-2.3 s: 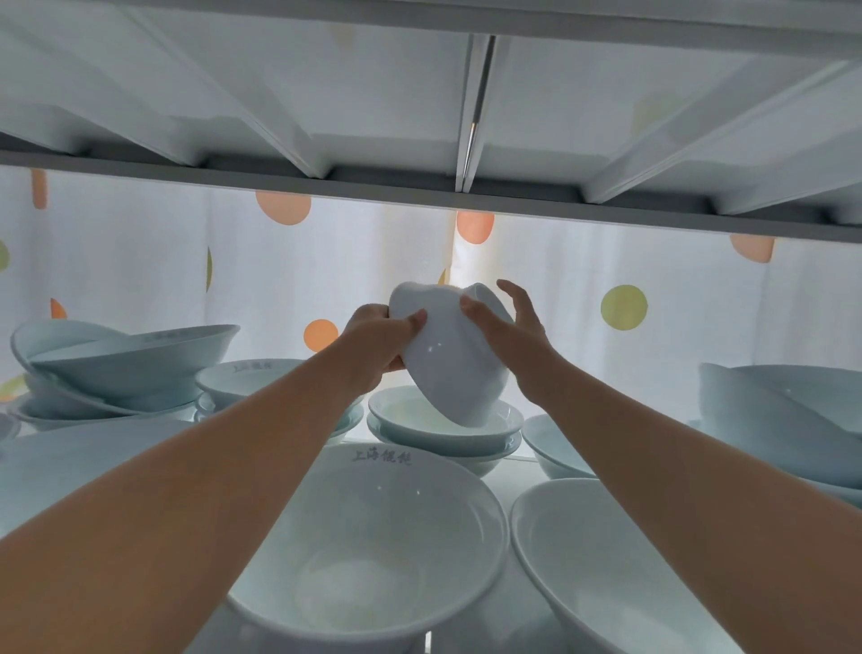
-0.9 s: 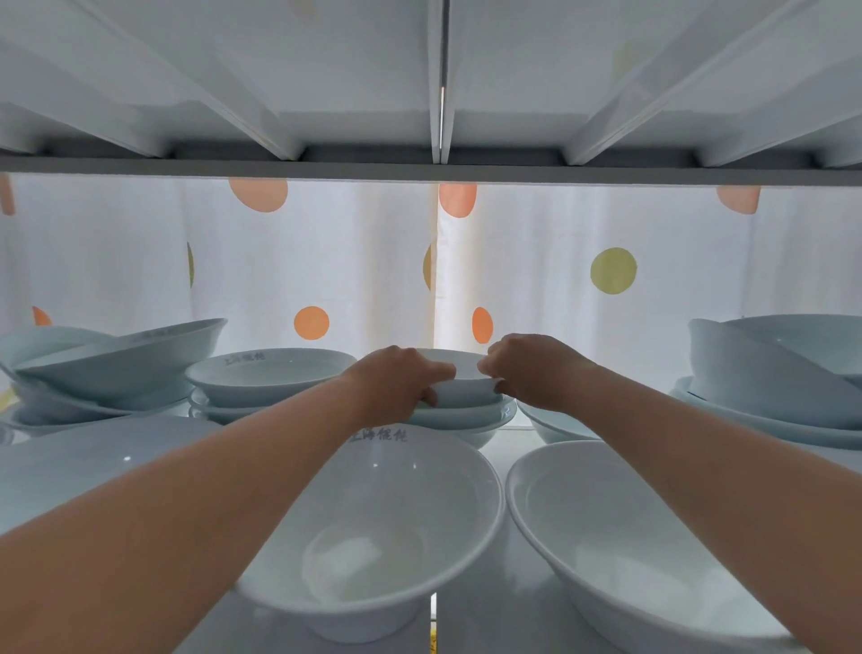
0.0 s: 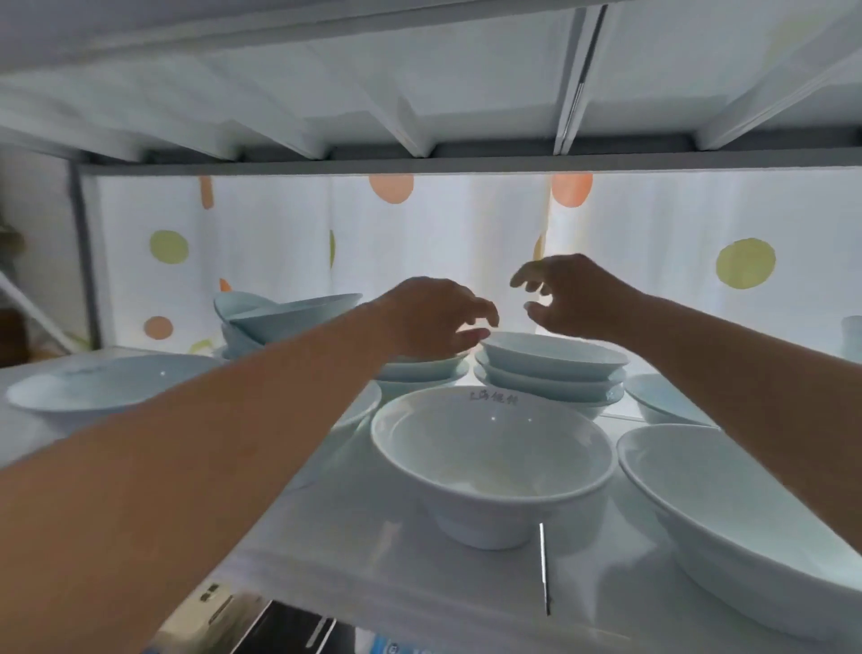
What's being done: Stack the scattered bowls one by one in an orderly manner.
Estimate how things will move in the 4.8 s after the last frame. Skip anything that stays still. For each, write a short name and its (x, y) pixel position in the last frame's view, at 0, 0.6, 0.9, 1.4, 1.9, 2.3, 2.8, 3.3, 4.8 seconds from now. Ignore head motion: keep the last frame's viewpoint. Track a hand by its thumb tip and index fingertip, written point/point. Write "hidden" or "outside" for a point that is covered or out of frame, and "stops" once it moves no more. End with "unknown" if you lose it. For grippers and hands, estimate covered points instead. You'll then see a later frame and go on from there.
pale ceramic bowl: (294, 318) (294, 318) (294, 318) (284, 319) (293, 316) (288, 317) (272, 326) (280, 325) hidden
pale ceramic bowl: (240, 330) (240, 330) (240, 330) (242, 344) (248, 342) (262, 346) (259, 351) (246, 351) hidden
left hand: (490, 324)/(498, 318) (222, 320)/(260, 297) (223, 328)/(250, 307) (226, 318)/(221, 309) (230, 322)/(221, 307) (231, 337)/(218, 321) (222, 342)/(209, 340) (222, 335)/(219, 322) (766, 337)/(747, 306)
right hand: (529, 302)/(514, 281) (321, 296)/(309, 268) (309, 321)/(300, 297) (288, 320)/(300, 324) (320, 318)/(325, 326) (307, 321)/(316, 325) (288, 335)/(293, 334) (309, 335)/(299, 342) outside

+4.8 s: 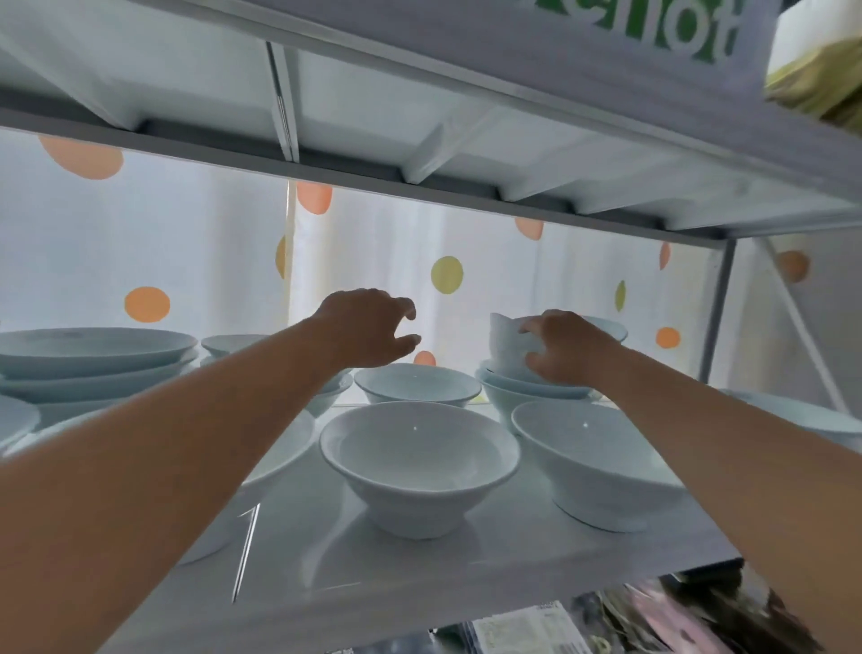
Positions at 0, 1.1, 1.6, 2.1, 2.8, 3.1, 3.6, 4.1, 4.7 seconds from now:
pale ceramic bowl: (603, 332) (593, 343) (579, 344) (572, 341) (562, 351) (568, 351) (558, 349) stops
pale ceramic bowl: (515, 351) (548, 372) (537, 369) (530, 371) (551, 378) stops
white ceramic bowl: (801, 418) (801, 418) (801, 418) (801, 418) (801, 418) (801, 418) (801, 418) (801, 418) (757, 426)
left hand: (420, 329)/(415, 306) (541, 356)/(537, 340) (532, 356)/(524, 326) (512, 372)/(527, 355) (543, 372)/(521, 359) (585, 348)/(561, 350) (742, 380)/(722, 378) (830, 451)/(781, 432) (783, 458)/(780, 458)
right hand: (524, 351)/(518, 322) (601, 358)/(616, 358) (595, 364)/(600, 365) (593, 363)/(599, 365) (594, 360)/(602, 366) (608, 361)/(605, 367) (734, 368)/(698, 364) (838, 450)/(810, 432) (800, 458)/(808, 450)

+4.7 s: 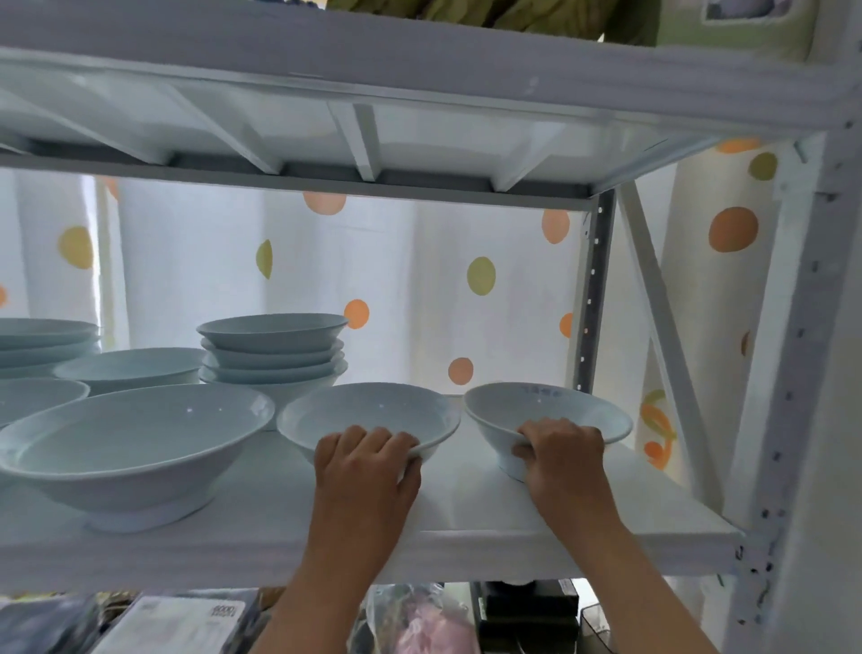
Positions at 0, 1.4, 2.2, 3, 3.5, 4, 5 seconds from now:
white bowl with lettering: (545, 421) (385, 404) (403, 396) stops
white ceramic bowl: (369, 421) (395, 449) stops
white ceramic bowl: (135, 448) (135, 448) (135, 448) (107, 441) (32, 382) outside outside
white ceramic bowl: (34, 395) (34, 395) (34, 395) (34, 395) outside outside outside
left hand: (414, 466)/(410, 466) (268, 477)/(279, 447) (81, 489)/(98, 451) outside outside outside outside
right hand: (533, 473)/(526, 463) (404, 431)/(390, 441) (192, 477)/(153, 418) (40, 473)/(75, 477) (27, 406)/(21, 417) outside outside

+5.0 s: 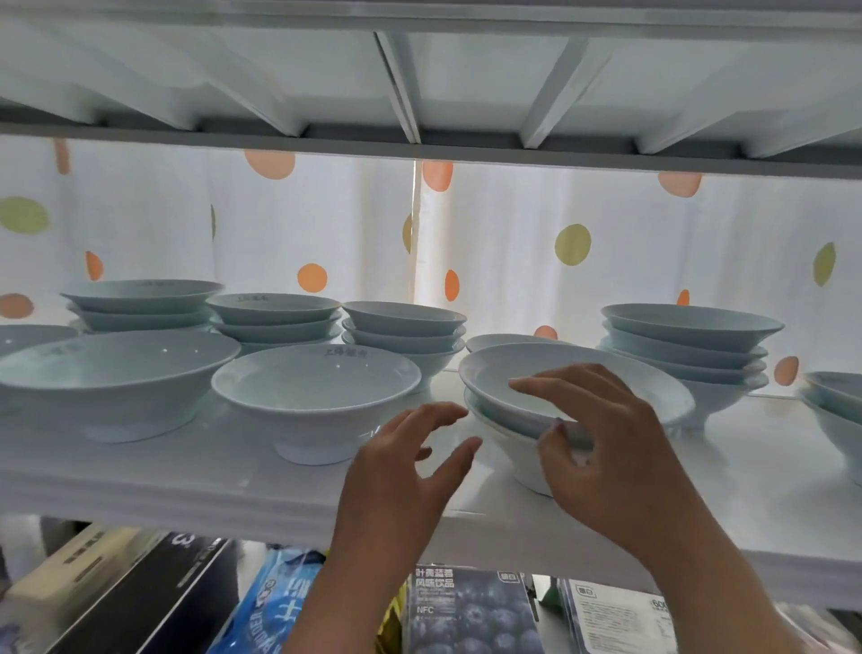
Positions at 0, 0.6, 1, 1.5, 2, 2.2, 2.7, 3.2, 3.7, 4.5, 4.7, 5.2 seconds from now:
white bowl with lettering: (317, 395) (322, 392) (342, 325) (502, 323) (539, 352) (540, 363) (563, 366) (551, 365) (568, 366) stops
white bowl with lettering: (114, 379) (114, 379) (118, 364) (127, 368) (182, 373) (195, 374) (216, 370) (294, 332) (526, 251) outside outside outside
left hand: (481, 444)/(472, 415) (215, 441)/(215, 408) (200, 421)/(170, 375) (165, 408)/(170, 412) (215, 417)/(224, 412) (221, 432)/(236, 423) (241, 419)/(251, 412) (313, 365)/(328, 355) (558, 268)/(567, 247) outside outside outside
right hand: (551, 429)/(510, 389) (329, 443)/(330, 441) (376, 370)/(365, 370) (539, 343)/(542, 346) (575, 388)/(580, 400) (580, 390)/(589, 404) (623, 430)/(574, 427) (621, 405)/(572, 379) (660, 297)/(663, 201) outside outside outside

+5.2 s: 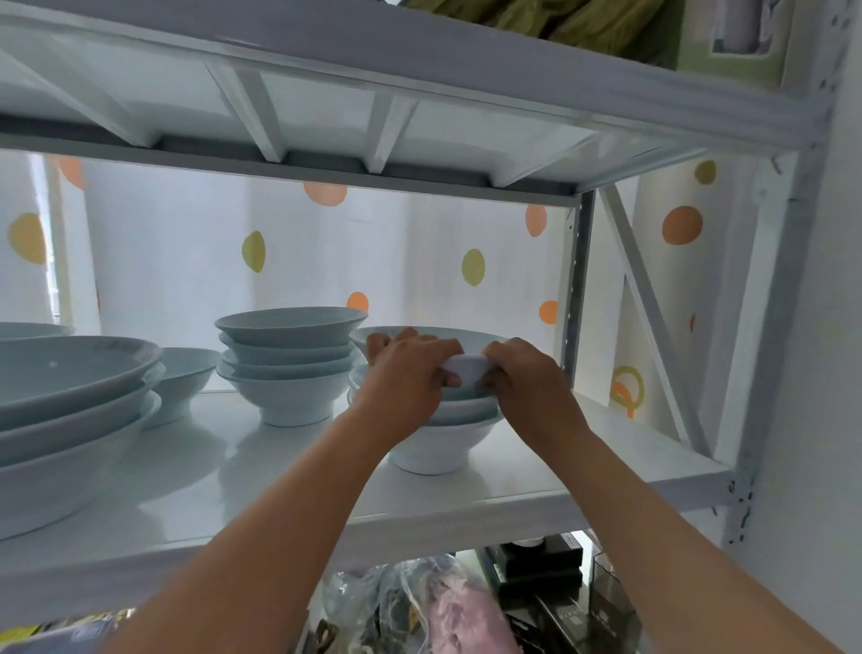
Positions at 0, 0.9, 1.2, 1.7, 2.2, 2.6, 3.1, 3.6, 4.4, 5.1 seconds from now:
white ceramic bowl: outside outside outside outside outside outside outside outside outside (150, 271)
left hand: (449, 362)/(460, 361) (423, 350)/(418, 362) (165, 322)/(181, 300) outside unknown
right hand: (491, 365)/(484, 370) (480, 361)/(467, 336) (283, 335)/(281, 309) outside outside outside outside outside outside (140, 284)/(133, 282)

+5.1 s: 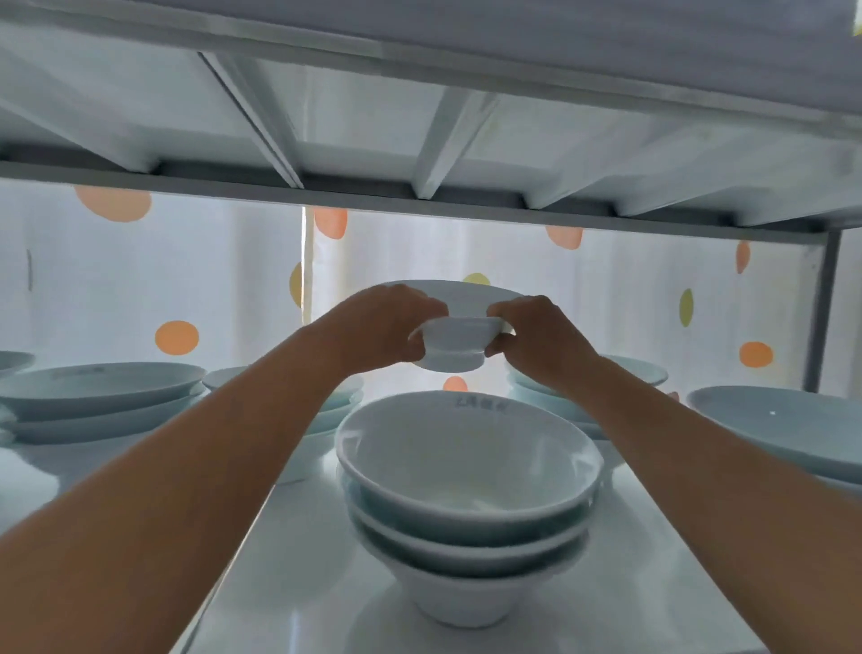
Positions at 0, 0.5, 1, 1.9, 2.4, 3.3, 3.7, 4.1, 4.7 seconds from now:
white bowl with lettering: (741, 458) (741, 458) (741, 458) (741, 458) (741, 458) (741, 458) (741, 458) (741, 458) (794, 464)
white ceramic bowl: (784, 513) (784, 513) (784, 513) (784, 513) (784, 513) (784, 513) (784, 513) (784, 513) (835, 504)
white bowl with lettering: (784, 422) (784, 422) (784, 422) (784, 422) (784, 422) (784, 422) (784, 422) (784, 422) (810, 418)
white ceramic bowl: (451, 321) (434, 357) (439, 378) (437, 392) (445, 396) stops
left hand: (421, 335)/(438, 325) (400, 364)/(412, 361) (401, 388)/(402, 393) (402, 409)/(379, 417) (383, 369)/(422, 384) (657, 371)/(669, 367) (811, 449)/(791, 415) outside/(806, 453) outside/(808, 434)
right hand: (504, 341)/(499, 339) (495, 361)/(475, 366) (489, 389)/(495, 395) (486, 413)/(501, 417) (519, 372)/(484, 386) (696, 381)/(668, 379) (846, 421)/(816, 413) outside outside

